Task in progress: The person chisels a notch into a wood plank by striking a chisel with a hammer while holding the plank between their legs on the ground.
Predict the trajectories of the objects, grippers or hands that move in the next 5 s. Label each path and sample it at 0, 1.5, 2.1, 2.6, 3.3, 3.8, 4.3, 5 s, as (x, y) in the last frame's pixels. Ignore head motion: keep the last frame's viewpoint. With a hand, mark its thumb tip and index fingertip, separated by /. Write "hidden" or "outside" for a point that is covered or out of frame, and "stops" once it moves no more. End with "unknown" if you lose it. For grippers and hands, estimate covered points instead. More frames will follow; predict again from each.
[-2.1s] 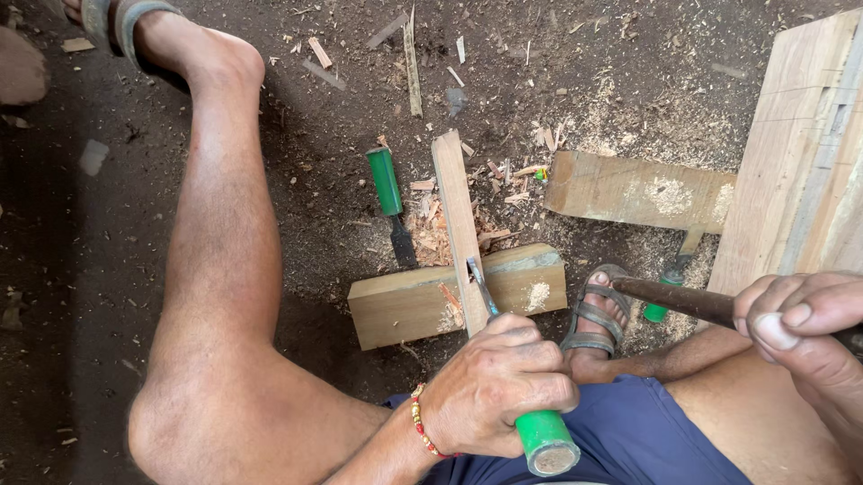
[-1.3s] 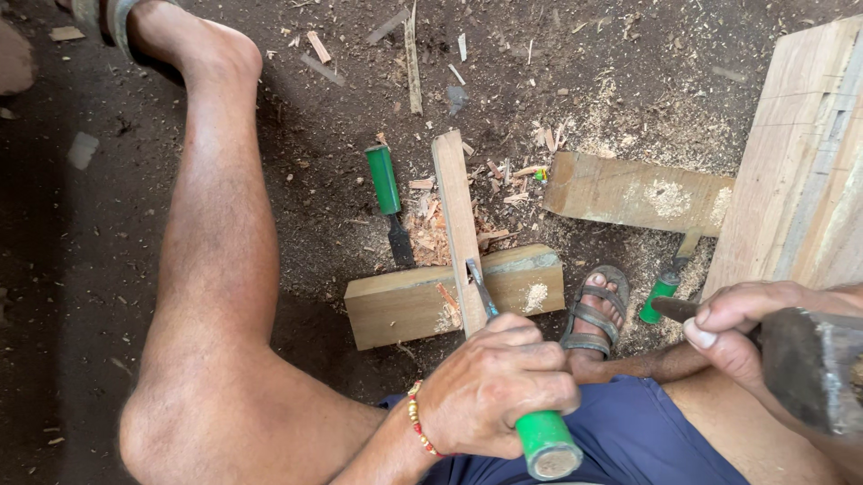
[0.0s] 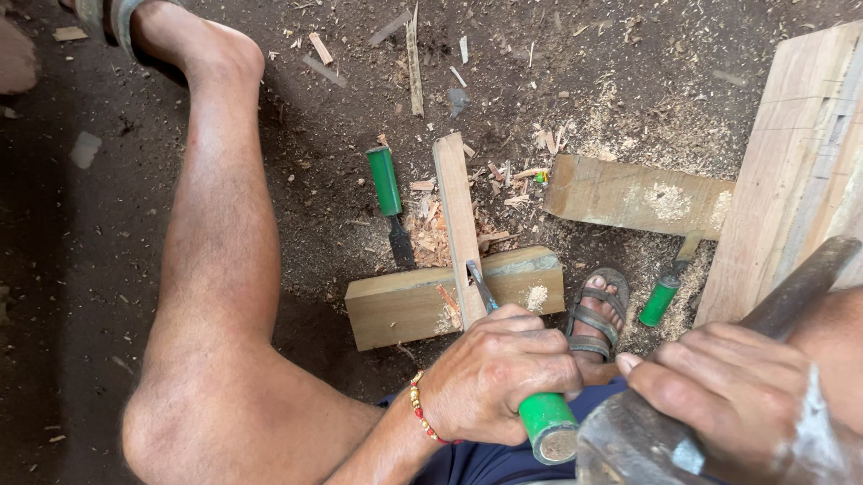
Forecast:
green-handled chisel with narrow blade: (541, 408) (525, 361) (527, 333) (482, 349) (412, 274) (412, 303) (405, 304) (427, 321)
adze-style hammer with dark wooden handle: (701, 404) (681, 431) (653, 416) (816, 371) (738, 385) (711, 352) (717, 334) (725, 362)
left hand: (546, 422)/(577, 388) (541, 375)/(558, 354) (535, 358)/(551, 335) (562, 368)/(530, 351) (445, 283)/(430, 261) (452, 310)/(431, 300) (426, 316)/(402, 304) (456, 330)/(437, 323)
right hand: (655, 399)/(641, 358) (638, 392)/(645, 377) (610, 431)/(642, 375) (676, 338)/(686, 307) (630, 375)/(636, 362) (612, 370)/(612, 347) (622, 360)/(621, 331) (598, 383)/(619, 375)

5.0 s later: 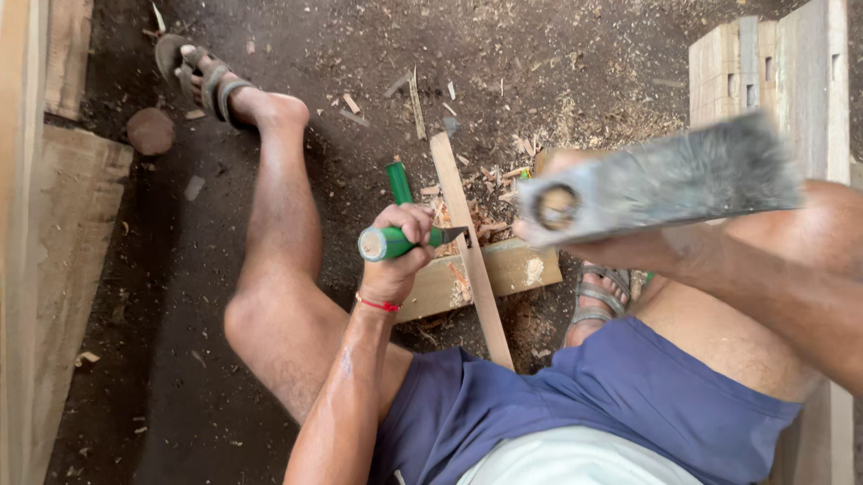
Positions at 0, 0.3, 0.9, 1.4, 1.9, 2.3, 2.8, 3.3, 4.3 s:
green-handled chisel with narrow blade: (407, 240) hidden hidden hidden (443, 209) (473, 178) (580, 197) (573, 190) (577, 182)
adze-style hammer with dark wooden handle: (593, 202) (438, 233) (497, 270) (503, 245) (625, 262) (649, 281) (682, 268) (690, 269) (750, 182)
left hand: (432, 251)/(412, 237) (449, 252)/(435, 218) (460, 243)/(460, 234) (490, 239)/(484, 223) (484, 215)/(468, 209) (512, 205)/(499, 182) (592, 230)/(606, 178) (581, 221)/(590, 176) (574, 215)/(596, 164)
right hand: (515, 239)/(534, 237) (474, 236)/(470, 225) (459, 257)/(463, 237) (509, 232)/(519, 218) (540, 266)/(549, 221) (575, 290)/(584, 277) (603, 282)/(606, 271) (609, 282)/(608, 268) (665, 202)/(684, 203)

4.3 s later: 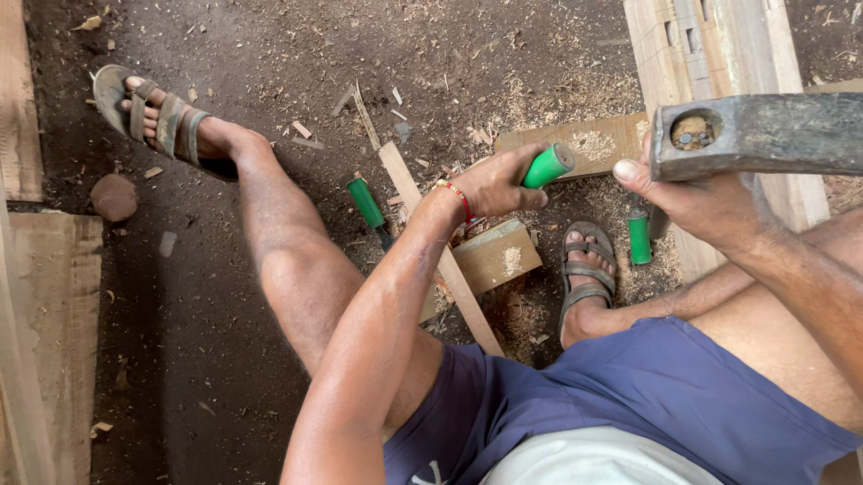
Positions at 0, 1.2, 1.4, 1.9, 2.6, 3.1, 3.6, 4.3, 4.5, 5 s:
green-handled chisel with narrow blade: (538, 172) (487, 202) (475, 218) (461, 225) (399, 208) (339, 192) (347, 211) (394, 216) stops
green-handled chisel with wide dark blade: (374, 220) (374, 220) (374, 220) (374, 220) (374, 220) (374, 220) (374, 220) (372, 199) (376, 201) (353, 154)
adze-style hammer with dark wooden handle: (701, 145) (598, 182) (565, 210) (574, 235) (498, 257) (627, 145) (630, 104) (597, 116) (597, 123) (601, 104)
left hand: (540, 206)/(554, 151) (491, 237)/(508, 186) (484, 247)/(507, 195) (466, 265)/(483, 215) (467, 271)/(472, 240) (362, 170)/(347, 170) (365, 194)/(334, 182) (391, 205)/(373, 205) (394, 214)/(364, 205) (376, 158)/(358, 145)
right hand: (621, 179)/(643, 176) (554, 217)/(567, 183) (541, 211)/(545, 204) (505, 254)/(517, 227) (484, 254)/(498, 236) (547, 151)/(569, 145) (562, 119)/(579, 109) (529, 141)/(544, 124) (529, 148)/(544, 128) (530, 138)/(544, 122)

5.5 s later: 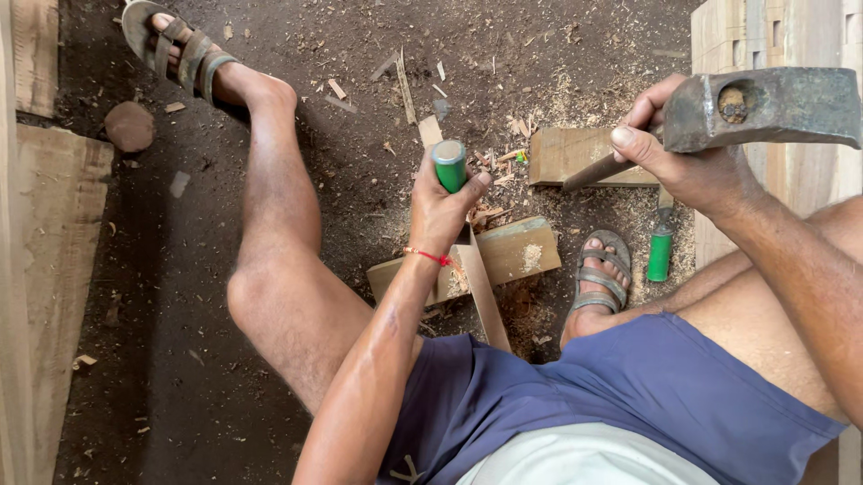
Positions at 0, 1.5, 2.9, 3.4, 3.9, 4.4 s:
green-handled chisel with wide dark blade: (452, 179) (500, 198) (499, 204) (501, 206) stops
adze-style hammer with dark wooden handle: (701, 119) (692, 126) (682, 141) (676, 144) (673, 149) (668, 165)
left hand: (489, 174)/(462, 161) (500, 225)/(520, 192) (504, 232)/(522, 202) (506, 234)/(525, 202) stops
right hand: (619, 137)/(636, 123) (610, 152)/(622, 134) (599, 165)/(608, 149) (597, 169)/(605, 151) (591, 173)/(599, 157) (583, 186)/(592, 169)

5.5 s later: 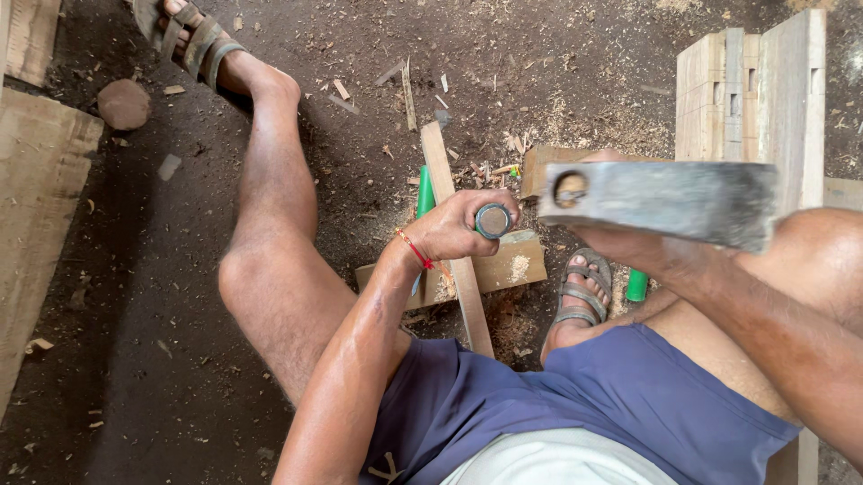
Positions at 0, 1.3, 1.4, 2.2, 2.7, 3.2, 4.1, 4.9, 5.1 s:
green-handled chisel with wide dark blade: (488, 224) (466, 230) (471, 230) (474, 235) (471, 217) (467, 193) (502, 211) (498, 213) (495, 213)
adze-style hammer with dark wooden handle: (620, 195) (540, 213) (563, 213) (584, 231) (488, 219) (676, 151) (683, 119) (664, 131) (650, 140)
left hand: (492, 250)/(513, 222) (483, 250)/(498, 226) (484, 260)/(489, 233) (478, 264)/(499, 230) (472, 248)/(483, 215) (488, 222)/(492, 196) (504, 237)/(525, 206) (499, 241)/(523, 215) (495, 241)/(517, 217)
right hand: (546, 216)/(559, 198) (548, 206)/(540, 193) (539, 223)/(528, 207) (514, 239)/(516, 220) (501, 217)/(504, 199) (581, 149)/(599, 147) (619, 144)/(639, 136) (599, 164)/(615, 171) (594, 174)/(611, 157)

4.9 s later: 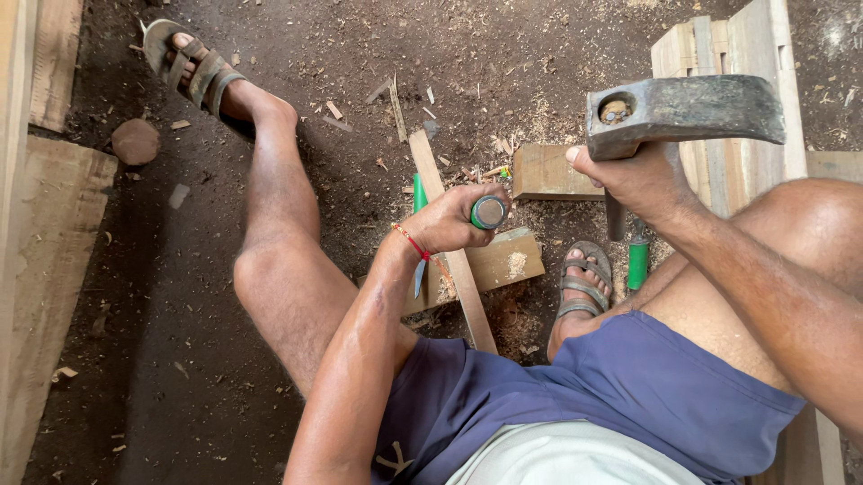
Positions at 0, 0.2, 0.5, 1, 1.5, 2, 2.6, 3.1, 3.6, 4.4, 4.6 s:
green-handled chisel with wide dark blade: (484, 214) (481, 215) (481, 214) (467, 220) (464, 220) (460, 220) (451, 184) (466, 199) (467, 200) (461, 214) (457, 205)
adze-style hammer with dark wooden handle: (631, 121) (620, 131) (611, 143) (544, 215) (483, 217) (650, 139) (654, 99) (626, 104) (621, 123) (524, 202) (538, 186)
left hand: (487, 241)/(508, 214) (484, 242)/(503, 216) (483, 240)/(500, 216) (480, 247)/(505, 208) (481, 241)/(488, 217) (468, 240)/(476, 222) (491, 195)/(473, 182) (494, 218)/(482, 200) (493, 218)/(484, 199) (493, 230)/(489, 210) (490, 224)/(487, 195)
right hand: (574, 159)/(591, 164) (570, 168)/(586, 152) (557, 190)/(567, 163) (508, 217)/(528, 203) (491, 207)/(485, 212) (560, 133)/(585, 138) (583, 135)/(610, 119) (563, 142)/(582, 131) (551, 160)/(571, 166) (494, 198)/(511, 184) (492, 195)/(510, 174)

